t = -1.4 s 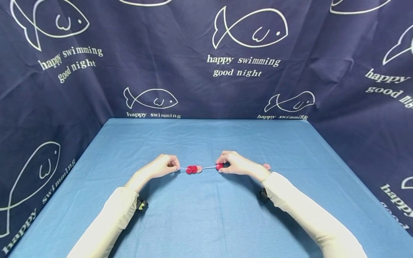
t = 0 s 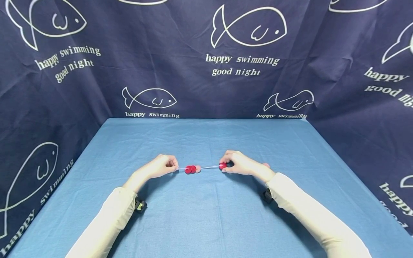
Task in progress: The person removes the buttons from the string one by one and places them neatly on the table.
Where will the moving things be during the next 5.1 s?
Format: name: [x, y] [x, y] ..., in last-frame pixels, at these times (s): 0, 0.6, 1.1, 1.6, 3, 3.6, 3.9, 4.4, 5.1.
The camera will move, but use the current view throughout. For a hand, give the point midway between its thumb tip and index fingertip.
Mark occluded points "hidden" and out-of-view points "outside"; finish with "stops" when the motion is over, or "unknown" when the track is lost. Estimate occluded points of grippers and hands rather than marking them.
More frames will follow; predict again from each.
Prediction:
red button: [223, 166] [224, 166] [227, 166] [229, 166] [236, 165] [239, 165] [241, 164] [244, 163] [253, 163]
right hand: [225, 168] [227, 168] [228, 168] [231, 168] [238, 166] [240, 166] [243, 165] [247, 164] [257, 163]

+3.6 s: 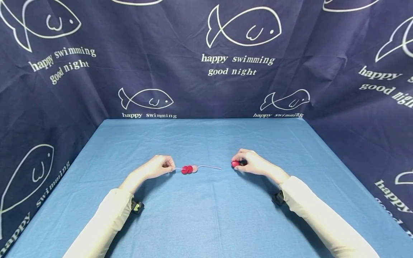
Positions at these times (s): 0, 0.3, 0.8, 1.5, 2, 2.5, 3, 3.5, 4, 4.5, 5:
red button: [236, 164] [237, 163] [241, 163] [250, 162] [256, 160] [261, 160] [267, 160] [271, 162] stops
right hand: [237, 165] [240, 164] [244, 163] [253, 162] [259, 160] [264, 160] [270, 160] [274, 161] [276, 164] stops

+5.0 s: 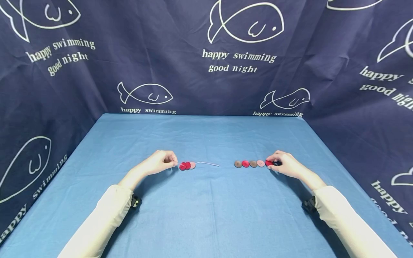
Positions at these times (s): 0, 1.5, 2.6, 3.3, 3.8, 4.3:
right hand: [273, 165] [257, 154] [223, 153] [209, 157] [198, 161] [194, 163]

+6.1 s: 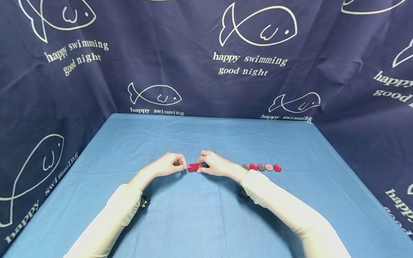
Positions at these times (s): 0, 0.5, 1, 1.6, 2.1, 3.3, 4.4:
pink button: [200, 167] [201, 167] [201, 167] [203, 167] [207, 167] [213, 166] [221, 166]
right hand: [201, 170] [202, 169] [203, 169] [206, 168] [209, 168] [215, 167] [223, 167]

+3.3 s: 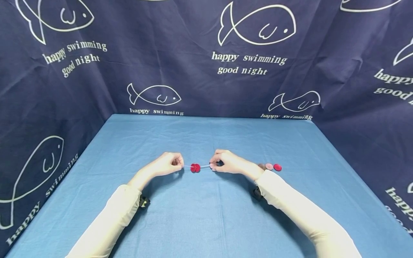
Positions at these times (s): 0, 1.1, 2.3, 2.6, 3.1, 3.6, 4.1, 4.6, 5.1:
pink button: [213, 166] [221, 166] [226, 167] [227, 167] [229, 166] [232, 166] [233, 166] stops
right hand: [215, 167] [223, 167] [229, 167] [230, 167] [232, 167] [234, 167] stops

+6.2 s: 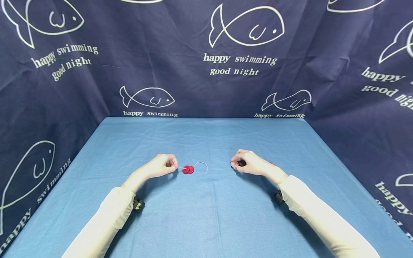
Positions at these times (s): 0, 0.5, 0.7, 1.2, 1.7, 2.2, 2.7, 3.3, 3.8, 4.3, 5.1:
pink button: [234, 165] [235, 165] [236, 165] [238, 165] [241, 165] [242, 165] [246, 164] [251, 164] [254, 165] [257, 165] [263, 164]
right hand: [237, 165] [238, 165] [239, 165] [242, 165] [244, 165] [245, 165] [249, 165] [254, 165] [257, 166] [261, 165] [267, 163]

